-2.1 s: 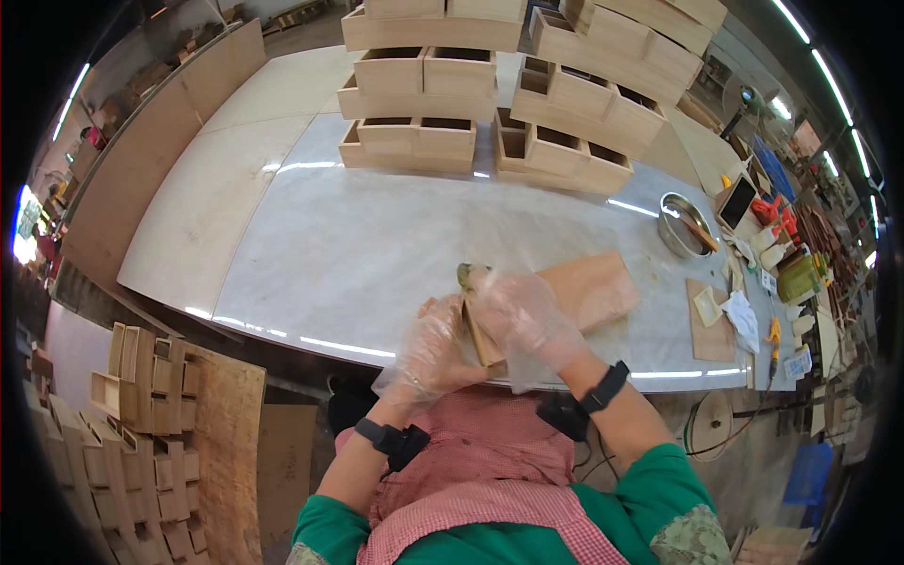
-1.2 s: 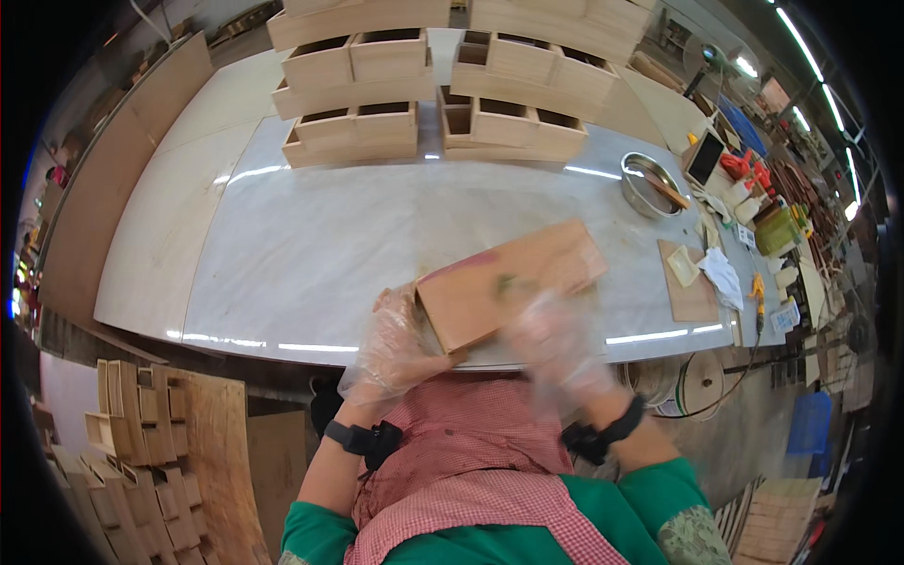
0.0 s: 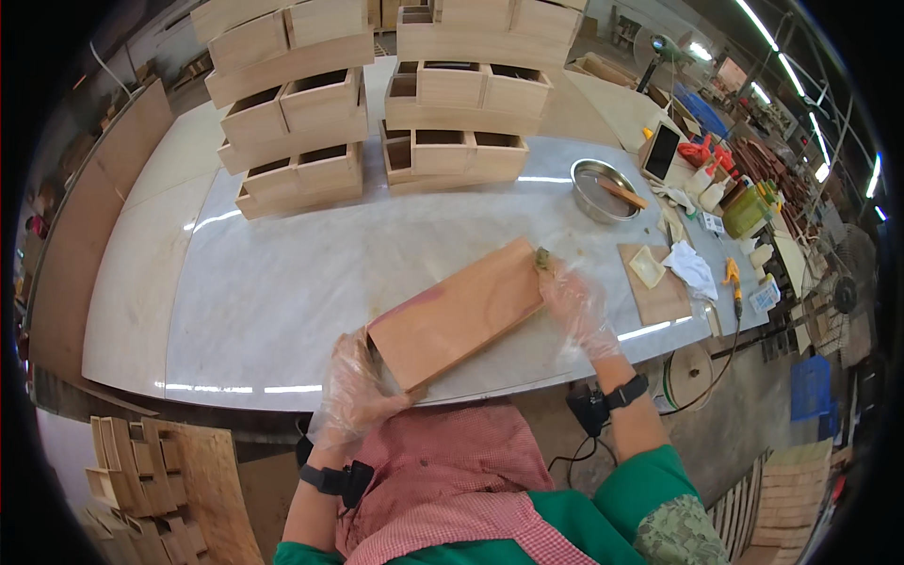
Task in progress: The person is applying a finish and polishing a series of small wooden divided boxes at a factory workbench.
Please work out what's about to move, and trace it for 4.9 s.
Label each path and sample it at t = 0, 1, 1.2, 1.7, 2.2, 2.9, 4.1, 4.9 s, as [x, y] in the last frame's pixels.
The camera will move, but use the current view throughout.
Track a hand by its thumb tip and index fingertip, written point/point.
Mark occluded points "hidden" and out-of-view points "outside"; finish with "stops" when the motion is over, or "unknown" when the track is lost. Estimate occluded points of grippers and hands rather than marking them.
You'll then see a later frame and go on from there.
wooden box with reddish streak: [459, 315] [442, 322] [457, 307] [443, 320] [449, 319] [396, 360] [99, 448] [99, 444]
small green polishing rag: [542, 260] [506, 246] [369, 337] [394, 308] [562, 247] [549, 261] [404, 302] [555, 315]
left hand: [422, 389]/[390, 333] [422, 389]/[391, 336] [426, 387]/[389, 331] [426, 387]/[386, 326] [415, 386]/[383, 323] [405, 327]/[406, 281] [116, 425]/[115, 427] [213, 4]/outside
right hand: [538, 283]/[543, 278] [516, 274]/[518, 265] [396, 346]/[395, 339] [425, 317]/[430, 318] [561, 270]/[560, 264] [477, 266]/[467, 252] [417, 320]/[411, 309] [556, 323]/[551, 317]

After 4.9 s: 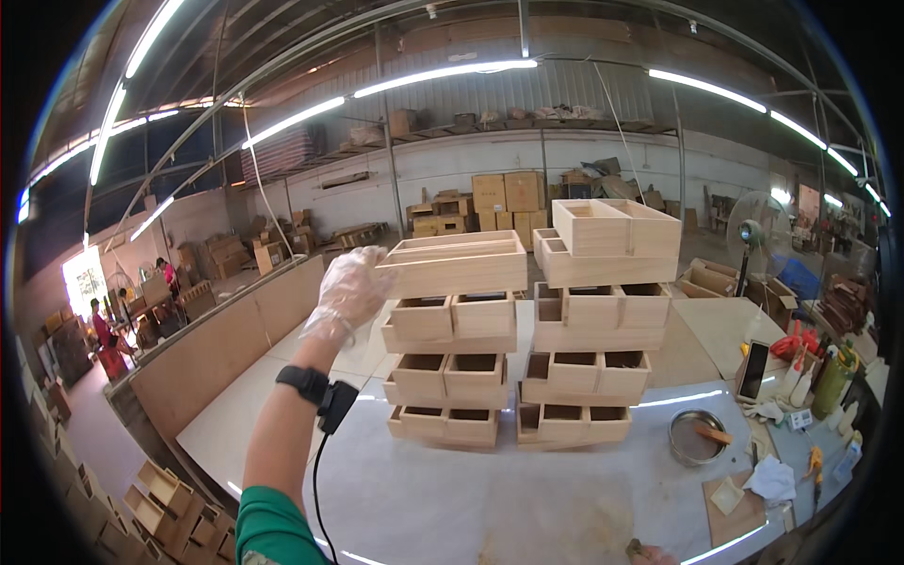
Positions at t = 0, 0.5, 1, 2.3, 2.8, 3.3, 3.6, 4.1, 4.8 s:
small green polishing rag: [634, 548] [659, 554] [674, 550] [705, 477] [700, 443] [692, 445] [688, 447] [702, 454] [621, 516]
long open wooden box: [452, 244] [463, 243] [397, 186] [552, 507] stops
long open wooden box: [452, 273] [461, 274] [409, 259] [549, 564] outside outside outside outside outside
left hand: [393, 274]/[377, 257] [434, 252]/[431, 245] [370, 229]/[365, 227] [545, 553]/[531, 531] [488, 556]/[483, 528] [469, 554]/[487, 533] [477, 558]/[488, 534] [489, 549]/[493, 526] [489, 545]/[492, 530]
right hand: [631, 555]/[632, 549] outside/[650, 553] [673, 558]/[672, 549] [715, 497]/[714, 483] [701, 451]/[706, 445] [694, 450]/[699, 448] [693, 451]/[696, 448] [699, 459]/[699, 450] [629, 534]/[629, 512]

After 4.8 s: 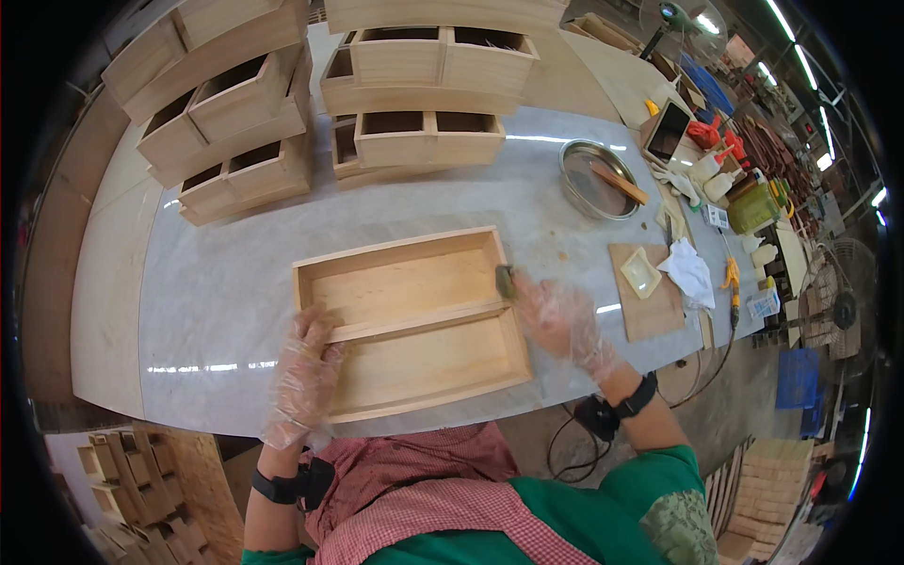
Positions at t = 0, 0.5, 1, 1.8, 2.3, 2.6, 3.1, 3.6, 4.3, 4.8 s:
small green polishing rag: [506, 281] [469, 217] [297, 256] [467, 266] [545, 262] [426, 273] [416, 290] [400, 301] [523, 270] [315, 398]
long open wooden box: [401, 282] [397, 285] [400, 272] [496, 249] [482, 252] [391, 276] [390, 278] [403, 274] stops
left hand: [337, 346]/[332, 323] [348, 348]/[344, 325] [343, 345]/[298, 305] [343, 339]/[309, 297] [435, 290]/[410, 289] [316, 283]/[324, 296] [313, 303]/[333, 306] [338, 345]/[335, 312] [333, 365]/[305, 302] [360, 420]/[329, 357]
right hand: [521, 309]/[516, 276] [480, 239]/[477, 211] [318, 284]/[306, 268] [475, 292]/[472, 263] [548, 287]/[545, 256] [433, 302]/[428, 277] [436, 314]/[443, 308] [412, 334]/[414, 325] [521, 286]/[529, 278] [341, 405]/[330, 385]

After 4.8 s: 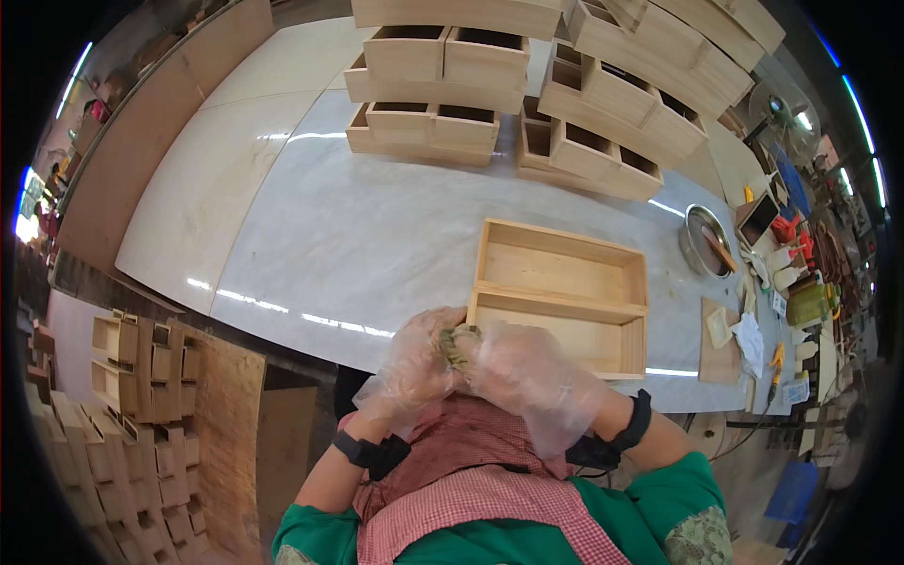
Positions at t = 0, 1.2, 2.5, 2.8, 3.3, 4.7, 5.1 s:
small green polishing rag: [455, 346] [599, 357] [629, 308] [657, 321] [482, 291] [493, 339] [560, 308]
left hand: [483, 381]/[472, 314] [489, 369]/[481, 308] [491, 374]/[484, 321] [478, 367]/[475, 336] [488, 380]/[488, 365] [494, 386]/[468, 332] [497, 386]/[465, 335]
right hand: [480, 359]/[475, 338] [596, 387]/[595, 372] [634, 323]/[634, 315] [650, 336]/[652, 319] [510, 321]/[511, 315] [521, 364]/[522, 355] [571, 337]/[572, 331]

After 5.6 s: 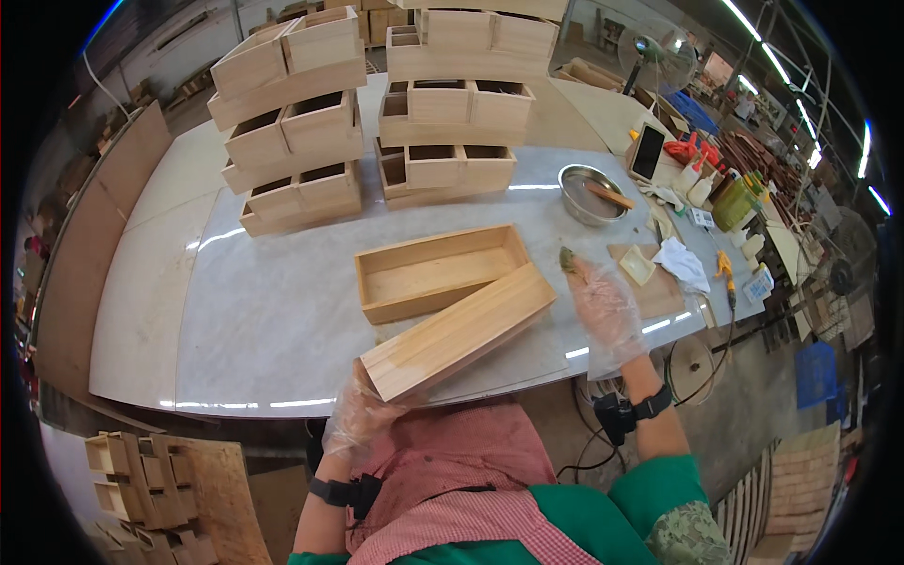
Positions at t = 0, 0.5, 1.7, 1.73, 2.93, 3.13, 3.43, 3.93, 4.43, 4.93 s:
small green polishing rag: [568, 260] [528, 286] [386, 378] [395, 380] [440, 349] [531, 287] [538, 277] [437, 237] [440, 205] [443, 193]
long open wooden box: [459, 331] [456, 330] [464, 322] [464, 322] [460, 324] [452, 325] [448, 324] [425, 310] [424, 292] [435, 284]
left hand: [420, 396]/[380, 359] [419, 394]/[386, 357] [426, 398]/[399, 349] [425, 397]/[398, 349] [425, 392]/[386, 350] [422, 394]/[381, 351] [412, 394]/[374, 348] [425, 341]/[363, 248] [436, 330]/[389, 260] [443, 328]/[399, 257]
right hand: [562, 289]/[560, 272] [533, 314]/[532, 304] [408, 384]/[398, 366] [416, 386]/[407, 367] [466, 365]/[460, 350] [529, 304]/[528, 295] [542, 289]/[541, 283] [463, 274]/[454, 251] [455, 244]/[454, 237] [452, 219]/[434, 208]

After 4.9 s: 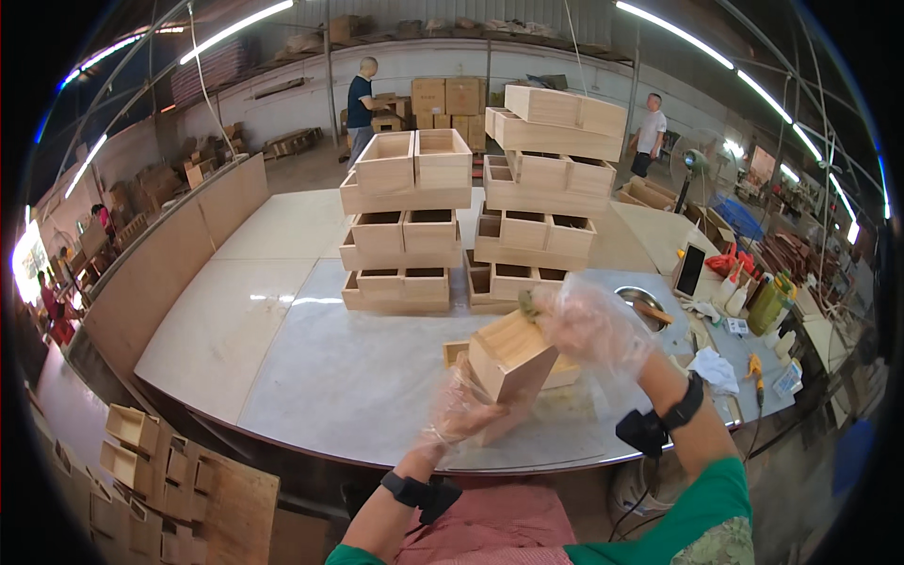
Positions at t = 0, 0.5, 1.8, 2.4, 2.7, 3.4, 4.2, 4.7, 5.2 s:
small green polishing rag: [528, 304] [571, 305] [495, 349] [568, 326] [601, 343] [576, 390] [460, 424] [627, 331] [638, 323]
long open wooden box: [508, 371] [513, 366] [504, 368] [503, 368] [514, 372] [513, 419] [509, 418] [499, 430] [490, 451]
left hand: [511, 405]/[483, 348] [509, 403]/[486, 349] [503, 408]/[476, 345] [506, 405]/[480, 345] [520, 400]/[494, 338] [482, 451]/[463, 381] [466, 462]/[439, 427] [451, 471]/[430, 439] [443, 481]/[417, 446]
right hand: [533, 322]/[520, 313] [571, 308]/[564, 300] [513, 374]/[509, 361] [568, 354]/[572, 346] [610, 353]/[608, 344] [580, 405]/[579, 397] [488, 437]/[489, 432] [631, 342]/[634, 340] [643, 329]/[644, 321]

